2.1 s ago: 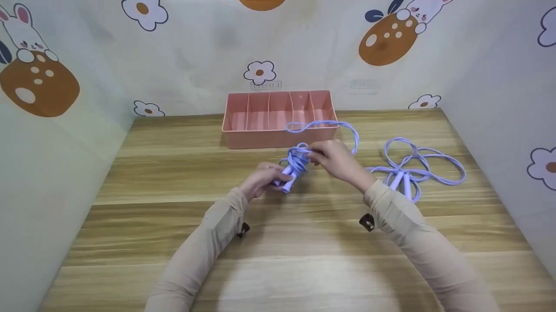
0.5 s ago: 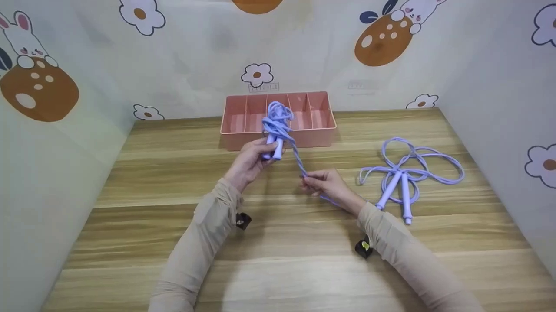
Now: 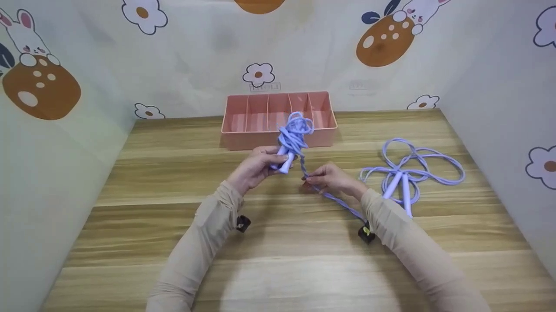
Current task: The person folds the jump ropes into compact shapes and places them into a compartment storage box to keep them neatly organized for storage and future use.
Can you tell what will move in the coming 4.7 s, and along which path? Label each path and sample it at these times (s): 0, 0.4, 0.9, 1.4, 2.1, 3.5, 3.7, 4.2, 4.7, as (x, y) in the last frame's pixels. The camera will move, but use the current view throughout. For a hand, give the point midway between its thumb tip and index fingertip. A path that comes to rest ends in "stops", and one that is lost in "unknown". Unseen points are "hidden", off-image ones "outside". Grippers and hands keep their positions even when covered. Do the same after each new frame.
purple jump rope: (293, 140) (306, 161) (313, 192) (310, 198) (301, 182) (294, 144) (297, 148) (308, 161) (316, 180)
left hand: (285, 157) (295, 178) (297, 205) (296, 214) (292, 196) (289, 162) (292, 164) (301, 180) (305, 198)
right hand: (302, 183) (309, 177) (307, 172) (308, 172) (301, 165) (308, 182) (309, 184) (311, 186) (324, 174)

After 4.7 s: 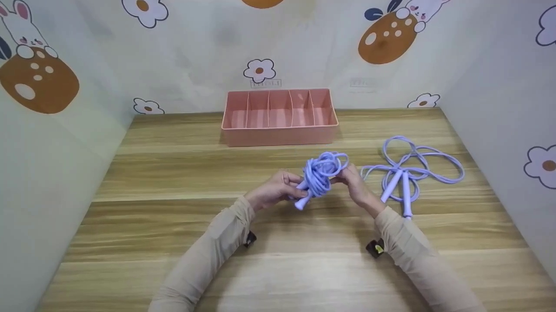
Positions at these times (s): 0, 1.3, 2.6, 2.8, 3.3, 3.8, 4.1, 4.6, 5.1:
left hand: (306, 195) (304, 196) (303, 193) (305, 194) (301, 192) (300, 195) (301, 196) (296, 198) (296, 202)
right hand: (325, 171) (328, 158) (334, 153) (334, 157) (332, 160) (336, 161) (336, 161) (332, 165) (332, 169)

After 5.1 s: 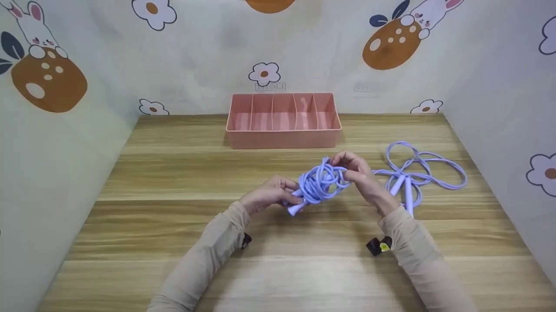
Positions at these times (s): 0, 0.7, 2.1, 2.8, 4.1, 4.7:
purple jump rope: (318, 184) (313, 183) (311, 169) (304, 161) (299, 145) (297, 140)
left hand: (299, 205) (296, 204) (301, 192) (296, 176) (291, 160) (292, 158)
right hand: (335, 173) (335, 176) (328, 169) (310, 192) (316, 163) (313, 159)

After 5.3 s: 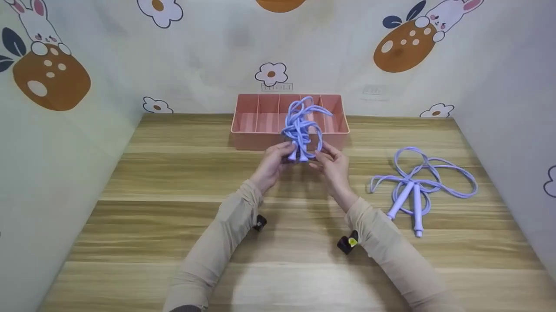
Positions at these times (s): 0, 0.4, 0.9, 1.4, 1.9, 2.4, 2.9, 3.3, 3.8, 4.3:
purple jump rope: (300, 129) (293, 114) (291, 103) (291, 102) (292, 103) (296, 108) (297, 104) (294, 105) (294, 106) (293, 115)
left hand: (293, 147) (291, 131) (290, 122) (289, 120) (290, 120) (287, 116) (288, 114) (286, 124) (285, 123) (285, 141)
right hand: (314, 149) (307, 133) (299, 121) (295, 125) (296, 123) (304, 116) (294, 114) (290, 121) (292, 126) (308, 152)

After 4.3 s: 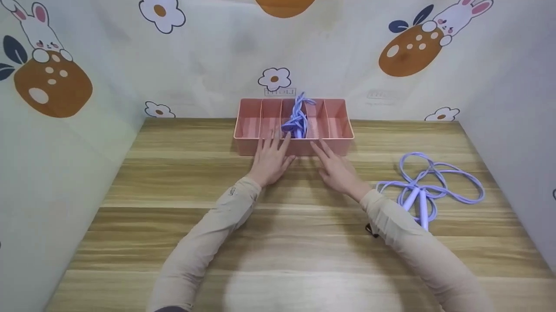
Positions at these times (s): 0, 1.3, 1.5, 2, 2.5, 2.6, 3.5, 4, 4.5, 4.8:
left hand: (289, 147) (284, 200) (286, 201) (290, 203) (303, 201) (307, 202) (389, 203) (412, 222) (422, 222) (420, 220)
right hand: (313, 158) (380, 197) (393, 202) (417, 213) (422, 220) (423, 221) (435, 222) (445, 225) (449, 228) (445, 232)

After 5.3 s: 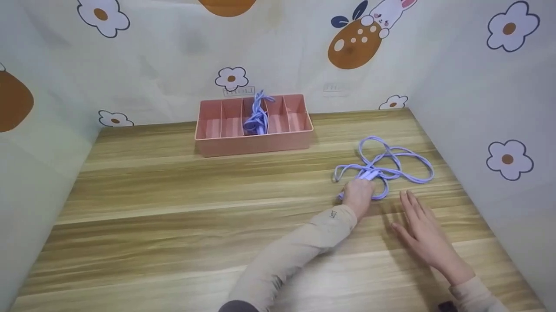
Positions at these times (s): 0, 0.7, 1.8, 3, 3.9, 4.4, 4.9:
purple jump rope: (376, 171) (374, 172) (370, 164) (339, 150) (330, 200) (319, 203) (301, 186)
left hand: (363, 192) (347, 184) (335, 171) (309, 147) (313, 210) (306, 213) (299, 196)
right hand: (393, 211) (393, 214) (386, 194) (329, 176) unknown

